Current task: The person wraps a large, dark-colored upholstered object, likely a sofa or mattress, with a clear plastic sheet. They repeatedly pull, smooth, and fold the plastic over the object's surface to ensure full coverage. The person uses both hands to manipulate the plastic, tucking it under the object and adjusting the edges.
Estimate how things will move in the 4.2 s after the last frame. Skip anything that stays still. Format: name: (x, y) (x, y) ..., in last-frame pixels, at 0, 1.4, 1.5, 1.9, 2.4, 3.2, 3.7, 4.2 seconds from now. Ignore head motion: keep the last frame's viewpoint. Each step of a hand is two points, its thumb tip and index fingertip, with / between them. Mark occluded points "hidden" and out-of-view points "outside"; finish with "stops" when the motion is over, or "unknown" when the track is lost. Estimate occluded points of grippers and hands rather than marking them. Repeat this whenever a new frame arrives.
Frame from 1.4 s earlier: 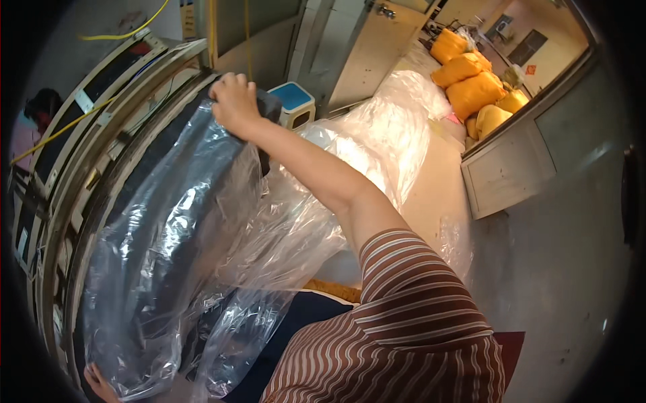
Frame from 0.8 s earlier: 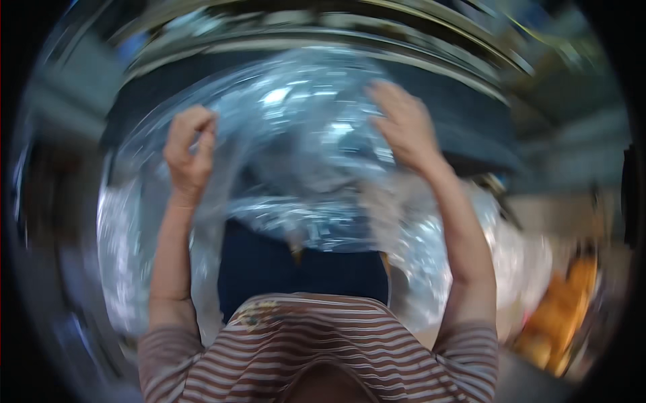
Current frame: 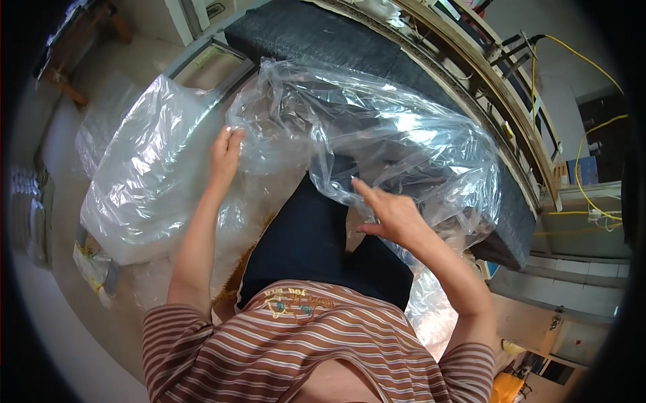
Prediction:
large clear plastic sheet: (373, 146) (496, 224) (494, 224) (492, 225) (484, 210) (479, 246) (439, 224) (398, 202)
left hand: (238, 133)/(243, 131) (466, 230)/(498, 224) (459, 221)/(491, 230) (465, 219)/(482, 209) outside (257, 4)/(252, 5) (221, 3)/outside outside
right hand: (363, 225)/(363, 193) (481, 245)/(484, 232) (480, 248)/(483, 235) (499, 240)/(520, 218) (482, 224)/(496, 226) (574, 298)/(573, 297) (525, 234)/(529, 229) (533, 223)/(536, 217)

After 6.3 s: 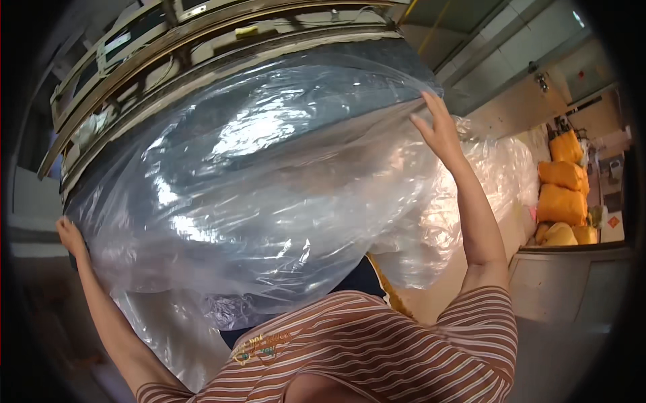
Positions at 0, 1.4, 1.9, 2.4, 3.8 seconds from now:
large clear plastic sheet: (262, 191) (262, 219) (237, 180) (236, 168) (268, 180)
left hand: (65, 216)/(64, 218) (38, 300)/(36, 294) (57, 223)/(60, 223) (63, 187)/(65, 185) (96, 149)/(94, 139)
right hand: (416, 120)/(423, 91) (376, 107)/(380, 108) (384, 18)/(384, 19) (364, 24)/(368, 25) (366, 86)/(376, 86)

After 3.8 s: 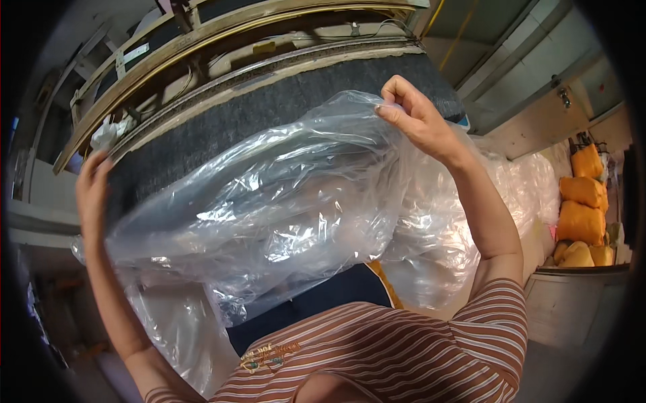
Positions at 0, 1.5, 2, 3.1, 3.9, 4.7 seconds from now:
large clear plastic sheet: (278, 207) (348, 163) (243, 204) (164, 274) (288, 216) (280, 198)
left hand: (107, 163)/(105, 152) (85, 256)/(91, 262) (83, 213)/(84, 216) (84, 196)/(84, 197) (89, 198)/(89, 199) (81, 238)/(80, 239)
right hand: (380, 109)/(391, 108) (441, 64)/(440, 51) (447, 68)/(445, 73) (570, 292)/(454, 354) (588, 75)/(597, 80) (417, 84)/(420, 86)

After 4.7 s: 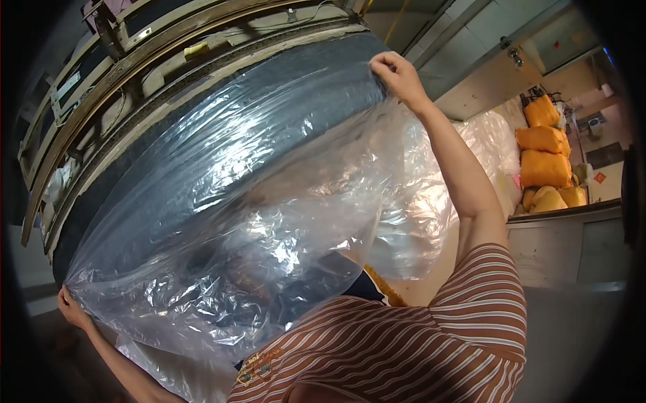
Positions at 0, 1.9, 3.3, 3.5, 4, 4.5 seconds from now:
large clear plastic sheet: (247, 207) (222, 187) (253, 207) (277, 223) (326, 224) (283, 175)
left hand: (63, 287)/(63, 288) (48, 244)/(48, 242) (75, 197)/(69, 180) (258, 130)/(252, 123) (62, 282)/(64, 284) (76, 321)/(84, 330)
right hand: (373, 66)/(377, 68) (331, 21)/(335, 23) (324, 89)/(333, 97) (336, 128)/(347, 120) (487, 133)/(487, 133) (376, 58)/(377, 44)

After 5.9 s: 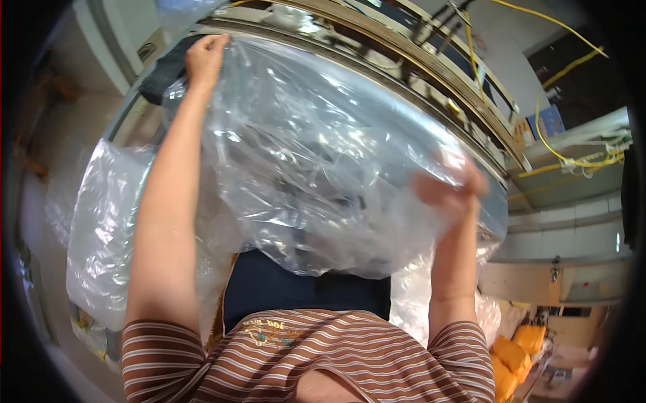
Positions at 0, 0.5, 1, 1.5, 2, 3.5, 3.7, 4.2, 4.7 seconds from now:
large clear plastic sheet: (328, 161) (419, 206) (382, 210) (371, 197) (372, 202) (366, 183) (365, 183) (370, 180) (364, 196)
left hand: (223, 38)/(219, 40) (186, 36)/(183, 36) (162, 58)/(160, 56) (163, 58)/(160, 57) (156, 55)/(154, 53) (190, 20)/(188, 21) (179, 24)/(173, 26) (180, 24)/(179, 26) (59, 66)/(63, 64)
right hand: (459, 170)/(438, 164) (546, 254)/(546, 243) (471, 260)/(473, 259) (481, 171)/(481, 175) (483, 190)/(483, 192) (494, 162)/(495, 165) (495, 162)/(500, 169) (507, 164)/(504, 170) (472, 173)/(467, 169)

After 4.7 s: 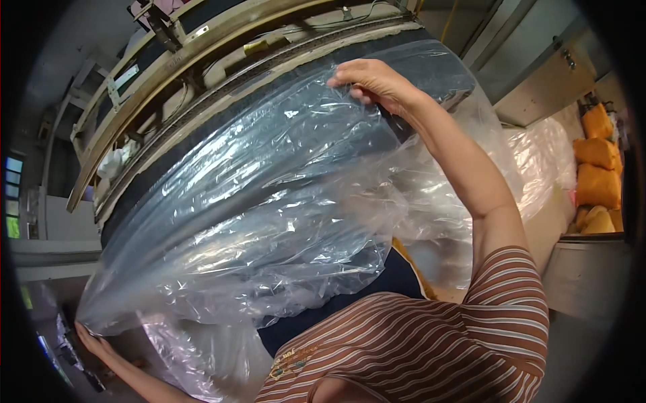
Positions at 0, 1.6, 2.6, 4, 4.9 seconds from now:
large clear plastic sheet: (278, 207) (342, 207) (306, 192) (278, 210) (307, 197)
left hand: (77, 321)/(78, 315) (152, 162)/(150, 154) (101, 253)/(101, 255) (104, 227)/(106, 226) (105, 254)/(104, 254)
right hand: (344, 73)/(340, 73) (494, 196)/(497, 189) (423, 36)/(419, 49) (417, 189)/(419, 173) (441, 83)/(441, 66)

